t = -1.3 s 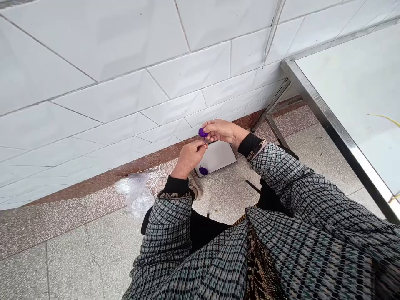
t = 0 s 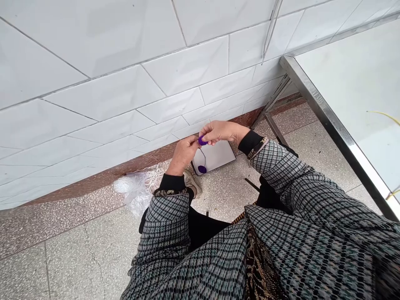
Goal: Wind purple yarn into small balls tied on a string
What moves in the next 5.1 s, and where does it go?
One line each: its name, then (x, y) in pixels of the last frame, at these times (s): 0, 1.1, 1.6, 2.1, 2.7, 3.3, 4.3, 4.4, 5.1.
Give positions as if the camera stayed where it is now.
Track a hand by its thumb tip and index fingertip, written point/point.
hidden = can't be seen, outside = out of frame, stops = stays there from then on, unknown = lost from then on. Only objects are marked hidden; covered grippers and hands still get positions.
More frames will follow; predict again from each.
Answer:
small purple yarn ball: (202, 141) (200, 132) (206, 137) (200, 134) (207, 146) (202, 132) (199, 135) (200, 138) (202, 130)
right hand: (200, 144)/(200, 141) (197, 133)/(199, 131) (205, 141)/(203, 136) (198, 136)/(199, 131) (207, 149)/(206, 148) (199, 131)/(200, 127) (199, 135)/(198, 131) (200, 140)/(198, 137) (200, 130)/(203, 128)

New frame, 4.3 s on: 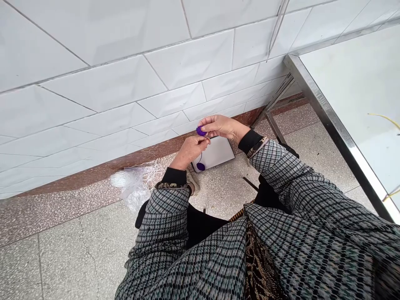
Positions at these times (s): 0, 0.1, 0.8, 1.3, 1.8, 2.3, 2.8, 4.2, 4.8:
small purple yarn ball: (201, 131) (201, 134) (204, 126) (207, 141) (204, 127) (203, 130) (206, 137) (202, 130) (203, 128)
left hand: (208, 141)/(209, 145) (207, 141)/(207, 145) (209, 141)/(208, 147) (201, 138)/(203, 143) (204, 137)/(205, 142) (205, 139)/(205, 145) (200, 136)/(203, 141) (206, 141)/(207, 146) (205, 138)/(206, 143)
right hand: (200, 131)/(199, 127) (201, 136)/(200, 133) (202, 126)/(204, 124) (208, 144)/(203, 139) (202, 128)/(201, 126) (200, 130)/(200, 127) (204, 138)/(205, 136) (198, 130)/(201, 128) (201, 128)/(200, 125)

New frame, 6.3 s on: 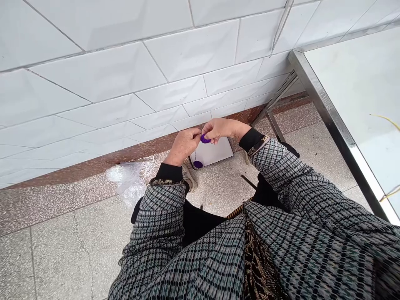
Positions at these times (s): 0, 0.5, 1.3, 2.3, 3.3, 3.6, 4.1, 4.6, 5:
small purple yarn ball: (205, 138) (203, 120) (200, 131) (199, 126) (204, 134) (203, 117) (212, 136) (205, 119) (204, 125)
left hand: (202, 136)/(204, 140) (208, 137)/(207, 143) (195, 129)/(196, 135) (201, 132)/(205, 136) (197, 131)/(199, 137) (202, 129)/(202, 136) (202, 130)/(202, 136) (206, 132)/(206, 139) (207, 134)/(210, 137)
right hand: (205, 141)/(204, 139) (200, 120)/(202, 118) (198, 134)/(197, 131) (198, 126)/(195, 123) (204, 137)/(204, 134) (203, 117)/(202, 114) (212, 139)/(210, 135) (202, 118)/(203, 114) (202, 127)/(201, 123)

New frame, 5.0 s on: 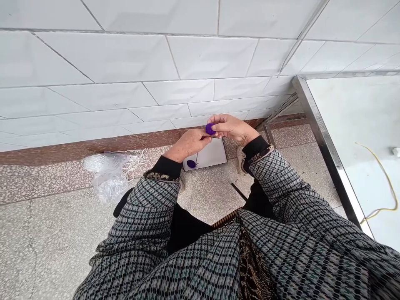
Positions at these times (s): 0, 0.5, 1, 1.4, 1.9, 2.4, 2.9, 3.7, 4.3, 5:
small purple yarn ball: (211, 129) (215, 117) (211, 123) (215, 123) (214, 124) (215, 141) (212, 124) (214, 121) (214, 135) (216, 136)
left hand: (211, 138)/(213, 142) (212, 139)/(212, 145) (214, 133)/(218, 133) (217, 134)/(216, 140) (212, 136)/(212, 142) (206, 136)/(207, 142) (211, 136)/(211, 142) (212, 139)/(214, 144) (207, 136)/(208, 142) (207, 137)/(209, 141)
right hand: (209, 131)/(208, 126) (211, 115)/(214, 113) (207, 122)/(210, 118) (209, 121)/(212, 120) (210, 125)/(212, 121) (214, 145)/(210, 137) (207, 122)/(211, 120) (211, 119)/(214, 118) (213, 138)/(211, 133) (216, 141)/(214, 135)

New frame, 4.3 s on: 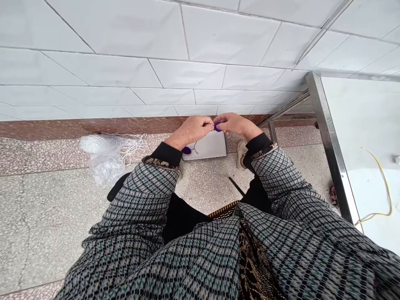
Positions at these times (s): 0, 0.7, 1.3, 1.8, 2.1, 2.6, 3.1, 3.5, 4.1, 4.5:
small purple yarn ball: (217, 127) (219, 128) (216, 116) (217, 121) (218, 114) (218, 116) (220, 136) (216, 110) (211, 111) (220, 130)
left hand: (210, 127)/(211, 133) (211, 128)/(212, 133) (215, 130)/(214, 136) (212, 126)/(211, 133) (215, 134)/(214, 139) (214, 130)/(214, 135) (209, 131)/(209, 137) (218, 126)/(219, 132) (208, 121)/(207, 131) (214, 137)/(211, 137)
right hand: (216, 130)/(214, 125) (219, 133)/(218, 127) (212, 115)/(213, 112) (214, 122)/(215, 116) (214, 111)/(217, 109) (216, 115)/(219, 112) (220, 140)/(218, 135) (213, 103)/(215, 104) (207, 102)/(209, 104) (220, 127)/(216, 126)

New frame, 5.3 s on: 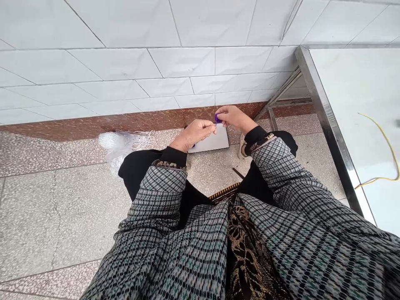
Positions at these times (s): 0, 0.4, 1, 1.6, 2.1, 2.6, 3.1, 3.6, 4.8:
small purple yarn ball: (218, 118) (217, 111) (213, 118) (211, 120) (212, 109) (216, 115) (214, 133) (217, 136) (221, 125)
left hand: (216, 127)/(214, 134) (214, 129)/(216, 129) (211, 119)/(212, 117) (207, 117)/(207, 119) (209, 120)/(210, 125) (207, 121)/(206, 127) (207, 126)/(206, 131) (210, 130)/(207, 136) (211, 118)/(213, 120)
right hand: (215, 119)/(216, 116) (213, 109)/(214, 107) (208, 114)/(212, 114) (206, 117)/(208, 115) (208, 110)/(211, 109) (212, 119)/(213, 115) (214, 135)/(212, 129) (218, 139)/(215, 133) (218, 123)/(215, 124)

